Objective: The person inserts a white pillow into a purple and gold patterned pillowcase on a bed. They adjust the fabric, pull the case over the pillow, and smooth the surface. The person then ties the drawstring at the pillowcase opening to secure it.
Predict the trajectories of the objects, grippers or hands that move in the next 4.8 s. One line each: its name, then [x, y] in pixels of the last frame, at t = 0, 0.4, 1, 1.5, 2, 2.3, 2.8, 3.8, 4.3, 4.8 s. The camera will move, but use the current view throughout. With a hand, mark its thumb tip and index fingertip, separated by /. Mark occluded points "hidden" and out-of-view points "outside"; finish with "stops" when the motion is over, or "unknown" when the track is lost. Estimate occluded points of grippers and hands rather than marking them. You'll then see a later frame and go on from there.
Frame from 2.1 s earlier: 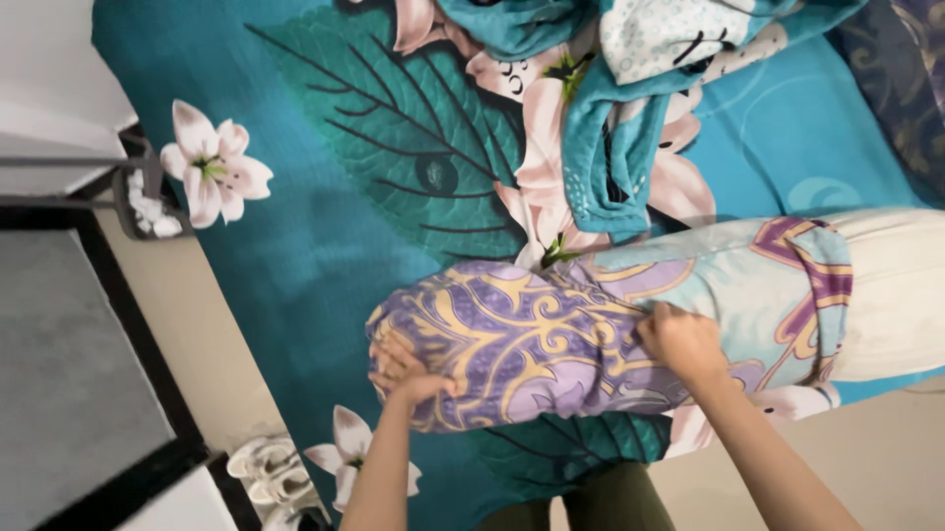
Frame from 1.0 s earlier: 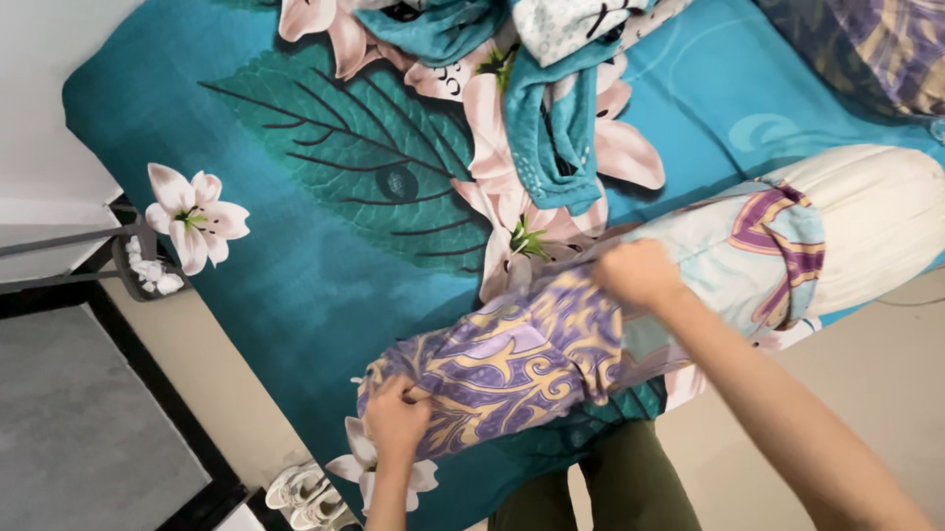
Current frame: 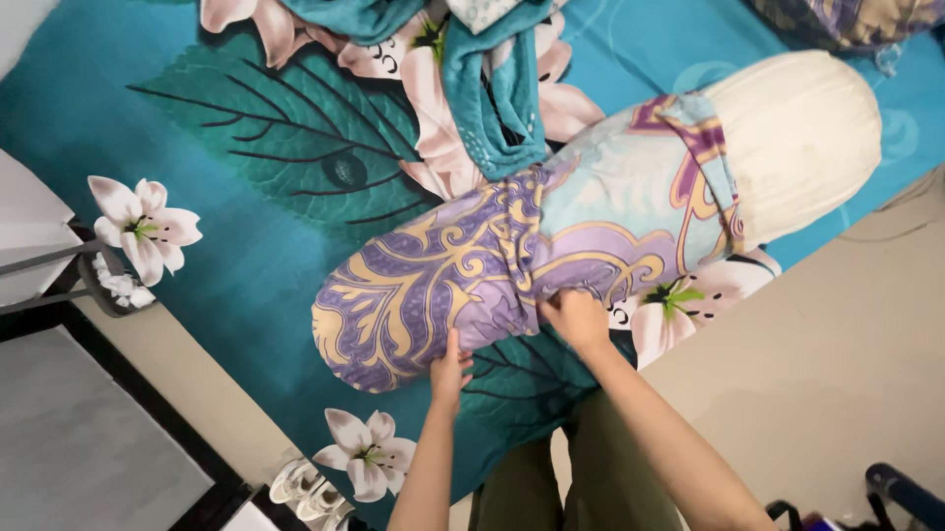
purple and gold patterned pillowcase: [524, 254] [530, 251] [551, 247] [549, 226] [550, 220] [551, 224] [533, 241] [525, 173] [508, 138] [511, 191]
white bolster pillow: [790, 145] [797, 140] [815, 131] [824, 108] [827, 104] [832, 94] [811, 130] outside outside [819, 75]
left hand: [454, 333]/[466, 349] [450, 335]/[454, 352] [421, 327]/[427, 340] [463, 260]/[438, 235] [484, 250]/[462, 209] [479, 270]/[458, 250] [492, 323]/[498, 333] [434, 196]/[428, 193] [437, 197]/[441, 190] [425, 173]/[422, 168]
right hand: [538, 304]/[553, 309] [559, 315]/[565, 317] [691, 234]/[702, 237] [614, 192]/[636, 186] [691, 131]/[700, 143] [700, 146]/[710, 161] [705, 243]/[692, 259] [709, 106]/[763, 65] [749, 14]/[767, 29] [753, 73]/[769, 92]

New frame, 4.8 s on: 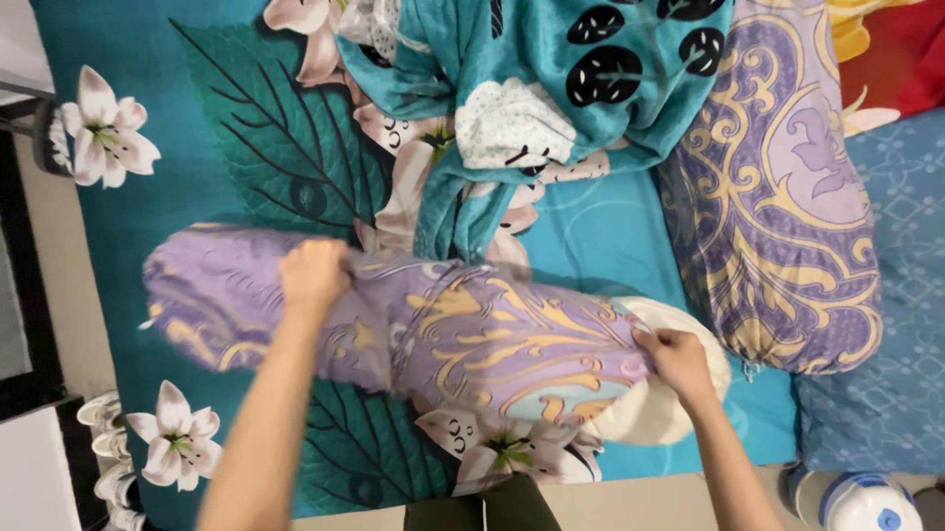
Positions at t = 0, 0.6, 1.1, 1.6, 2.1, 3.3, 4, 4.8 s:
purple and gold patterned pillowcase: [399, 322] [408, 297] [407, 298] [409, 302] [419, 290] [424, 283] [347, 394] [366, 425]
white bolster pillow: [664, 381] [670, 340] [666, 342] [673, 346] [673, 338] [693, 343] [601, 432] [620, 465]
left hand: [335, 266]/[337, 259] [474, 317]/[463, 307] [513, 310]/[508, 296] [597, 345]/[594, 344] [408, 291]/[404, 247] [398, 328]/[409, 345] [295, 389]/[297, 405] [299, 447]/[314, 451]
right hand: [638, 335]/[644, 355] [598, 341]/[620, 336] [589, 338]/[608, 329] [597, 339]/[605, 331] [558, 295]/[572, 307] [541, 377]/[542, 384] [756, 526]/[762, 520] [633, 420]/[621, 410]

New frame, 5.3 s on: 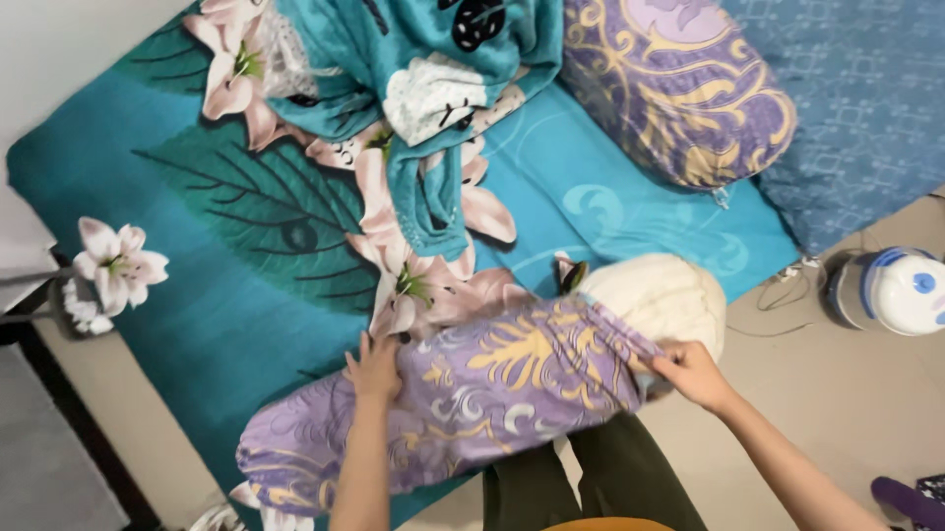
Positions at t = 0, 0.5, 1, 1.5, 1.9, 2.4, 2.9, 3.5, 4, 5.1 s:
purple and gold patterned pillowcase: [436, 401] [418, 409] [319, 337] [296, 360] [274, 353] [269, 362] [265, 393] [262, 379] [303, 398] [340, 420]
white bolster pillow: [657, 302] [628, 267] [553, 332] [533, 369] [487, 349] [464, 378] [461, 394] [461, 390] [483, 407] [537, 387]
left hand: [388, 366]/[395, 338] [385, 426]/[392, 412] [431, 347]/[427, 333] [441, 331]/[440, 328] [410, 328]/[402, 325] [418, 301]/[418, 291] [399, 301]/[398, 290] [383, 317]/[374, 312] [437, 370]/[439, 354] [497, 437]/[470, 434]
right hand: [650, 360]/[644, 370] [589, 310]/[583, 307] [504, 389]/[493, 376] [515, 464]/[475, 424] [523, 379]/[548, 279] [497, 426]/[473, 379] [500, 427]/[468, 416] [487, 397]/[485, 328] [500, 323]/[497, 314] [521, 344]/[553, 253]

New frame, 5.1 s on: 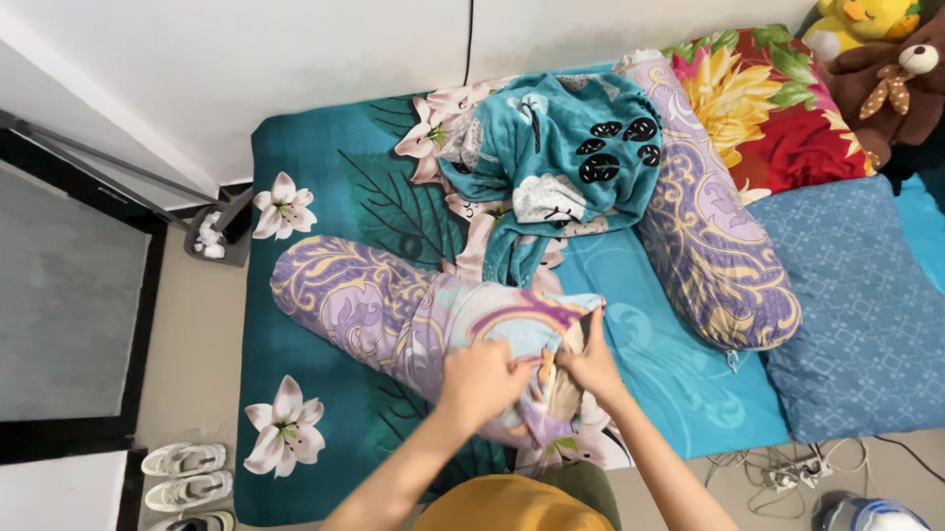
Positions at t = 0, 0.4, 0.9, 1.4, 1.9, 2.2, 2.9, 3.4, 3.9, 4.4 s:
purple and gold patterned pillowcase: [421, 332] [425, 325] [401, 343] [405, 348] [412, 346] [416, 386] [421, 389] [404, 385] [402, 386] [414, 375]
white bolster pillow: [561, 376] [545, 387] [513, 398] [498, 342] [517, 340] [537, 429] [533, 404] [498, 402] [498, 394] [500, 394]
left hand: [528, 366]/[506, 370] [520, 375]/[507, 377] [470, 334]/[475, 350] [412, 259]/[433, 257] [405, 272]/[390, 274] [493, 349]/[526, 324] [529, 318]/[534, 326] [507, 340]/[506, 327] [474, 318]/[486, 297] [525, 350]/[527, 360]
right hand: [558, 355]/[603, 305] [541, 360]/[576, 294] [531, 422]/[538, 369] [557, 401]/[561, 384] [611, 395]/[605, 391] [645, 488]/[620, 473] [559, 356]/[557, 342] [534, 331]/[534, 316] [539, 329]/[540, 321] [740, 251]/[723, 249]

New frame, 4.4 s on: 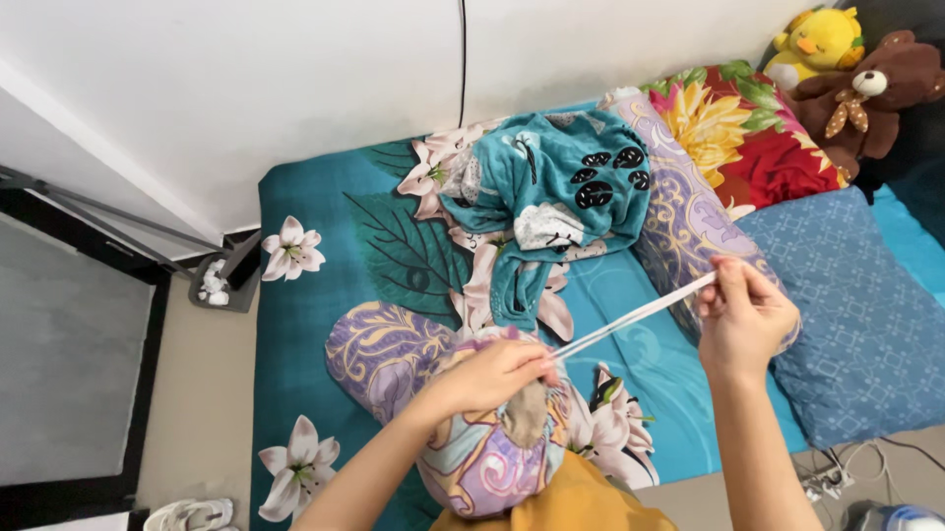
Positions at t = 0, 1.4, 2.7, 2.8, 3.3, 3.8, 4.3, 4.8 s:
purple and gold patterned pillowcase: [440, 401] [418, 413] [421, 394] [426, 392] [432, 387] stops
white bolster pillow: [524, 413] hidden [523, 432] [528, 434] [530, 440] [529, 430] [529, 434] [521, 433]
left hand: [545, 368]/[546, 379] [517, 367]/[527, 380] [532, 383]/[548, 370] [532, 387]/[552, 373] [534, 396]/[530, 394] [528, 390]/[528, 384] [524, 382]/[524, 377] [515, 375]/[510, 369]
right hand: [729, 261]/[713, 260] [462, 411]/[439, 378] [614, 359]/[605, 370] [615, 343]/[612, 354] [552, 371]/[552, 351] [549, 399]/[539, 386] [535, 394]/[537, 391] [534, 408]/[536, 405]

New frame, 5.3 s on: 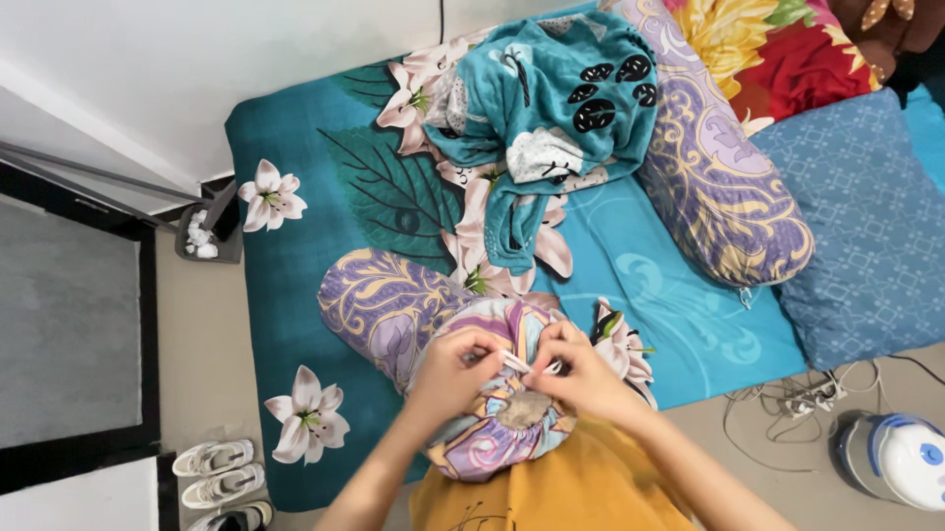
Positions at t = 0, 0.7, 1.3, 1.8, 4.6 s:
purple and gold patterned pillowcase: [431, 354] [471, 372] [594, 129] [758, 110] [699, 8]
white bolster pillow: [521, 409] [600, 469] hidden hidden hidden
teal patterned fleece blanket: [543, 109] [543, 109] [543, 109] [543, 109] [762, 3]
left hand: [499, 358]/[500, 353] [437, 383]/[464, 388] [538, 163]/[539, 161] [726, 163]/[701, 135] [615, 308]/[614, 314]
right hand: [533, 379]/[545, 370] [578, 385]/[536, 341] [778, 255]/[752, 195] [856, 215]/[859, 189] [656, 104]/[654, 59]

